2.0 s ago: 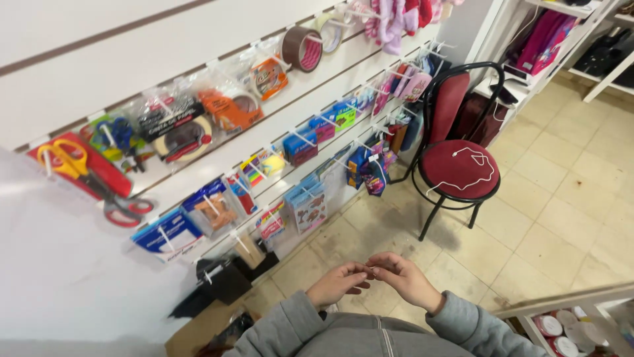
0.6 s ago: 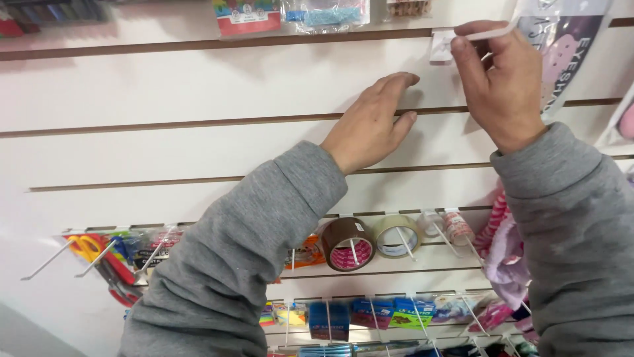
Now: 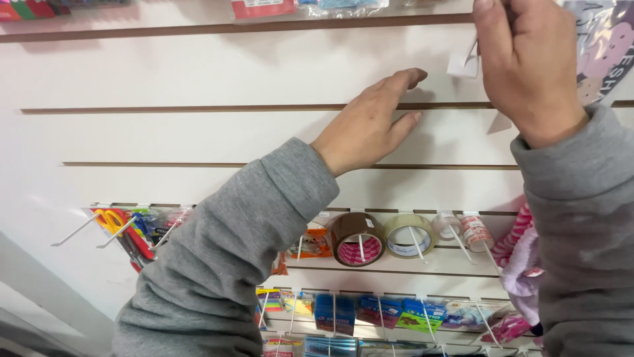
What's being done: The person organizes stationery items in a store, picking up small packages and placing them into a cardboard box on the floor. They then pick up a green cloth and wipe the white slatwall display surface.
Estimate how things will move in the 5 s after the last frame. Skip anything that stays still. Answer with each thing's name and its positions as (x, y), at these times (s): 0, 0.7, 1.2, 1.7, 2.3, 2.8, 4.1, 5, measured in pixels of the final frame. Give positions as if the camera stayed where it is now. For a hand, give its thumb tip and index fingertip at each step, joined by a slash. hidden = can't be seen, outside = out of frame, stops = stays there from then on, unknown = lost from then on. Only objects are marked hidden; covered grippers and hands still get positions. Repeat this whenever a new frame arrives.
white slatwall hook: (472, 52) (251, 243) outside outside outside outside outside outside
left hand: (416, 116)/(417, 74) (231, 237)/(231, 203) outside outside outside outside outside outside
right hand: (492, 1)/(487, 23) (256, 259)/(245, 247) outside outside outside outside outside outside

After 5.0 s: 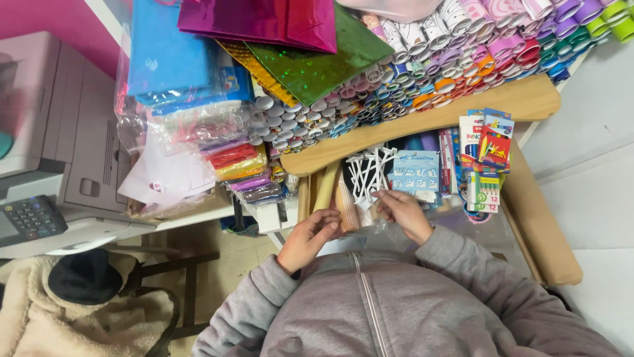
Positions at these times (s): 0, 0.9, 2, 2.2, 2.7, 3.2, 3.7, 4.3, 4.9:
left hand: (333, 228)/(337, 216) (340, 209)/(349, 203) outside outside outside outside outside outside outside
right hand: (383, 194)/(373, 195) (387, 225)/(381, 223) outside outside outside outside outside outside outside

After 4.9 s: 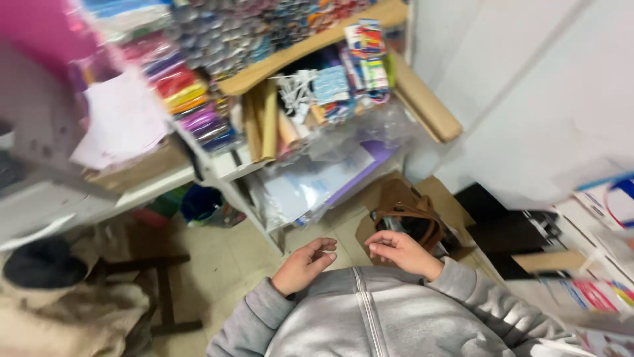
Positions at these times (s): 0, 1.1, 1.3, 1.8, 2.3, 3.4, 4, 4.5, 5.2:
left hand: (332, 257)/(333, 242) outside outside outside outside outside (12, 292)/(25, 274) (28, 282)/(48, 263) outside
right hand: (373, 248)/(367, 245) (141, 345)/(140, 345) outside outside outside outside (74, 248)/(76, 248) (96, 248)/(96, 247) (74, 223)/(67, 222)

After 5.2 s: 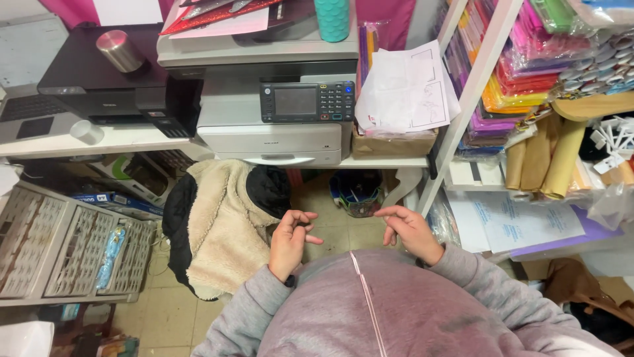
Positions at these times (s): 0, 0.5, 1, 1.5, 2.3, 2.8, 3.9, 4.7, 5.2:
left hand: (302, 229)/(309, 222) (291, 236)/(297, 236) (266, 252)/(269, 249) (242, 274)/(239, 273) (248, 283)/(251, 284) (297, 266)/(300, 270) (498, 244)/(499, 252) outside outside
right hand: (388, 218)/(377, 213) (374, 217)/(362, 217) (336, 224)/(326, 225) (309, 236)/(298, 238) (315, 260)/(305, 260) (369, 259)/(357, 255) (569, 352)/(561, 336) outside outside

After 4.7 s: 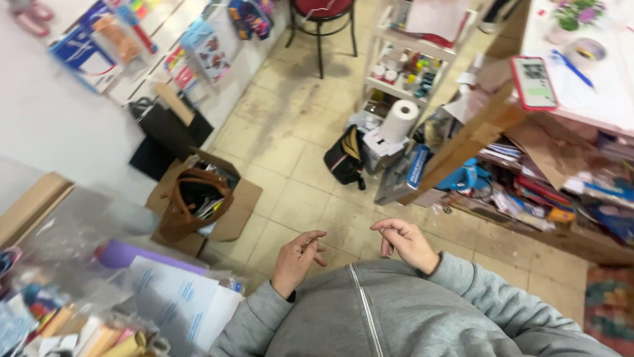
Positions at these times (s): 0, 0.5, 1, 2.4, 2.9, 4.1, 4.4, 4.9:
left hand: (315, 242)/(323, 235) (356, 222)/(359, 208) (282, 256)/(280, 248) (126, 246)/(121, 247) (120, 242)/(116, 245) (60, 249)/(62, 244) (58, 250)/(59, 243) (80, 231)/(84, 231)
right hand: (385, 231)/(374, 229) (425, 215)/(414, 214) (324, 196)/(317, 201) (113, 198)/(112, 208) (104, 196)/(103, 206) (14, 247)/(9, 255) outside outside

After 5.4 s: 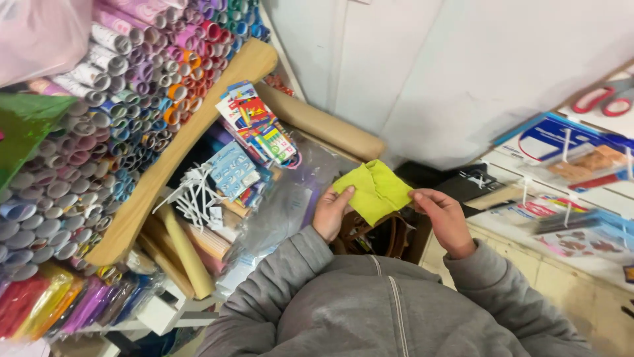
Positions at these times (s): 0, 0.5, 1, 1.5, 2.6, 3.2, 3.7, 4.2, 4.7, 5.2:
green cloth: (372, 190) (423, 253) (498, 338) outside outside hidden outside outside outside outside
left hand: (350, 189)/(357, 180) (398, 248)/(407, 243) (455, 284)/(461, 299) outside outside outside outside outside outside outside
right hand: (419, 197)/(412, 193) (412, 260)/(425, 238) (463, 330)/(477, 316) outside outside unknown

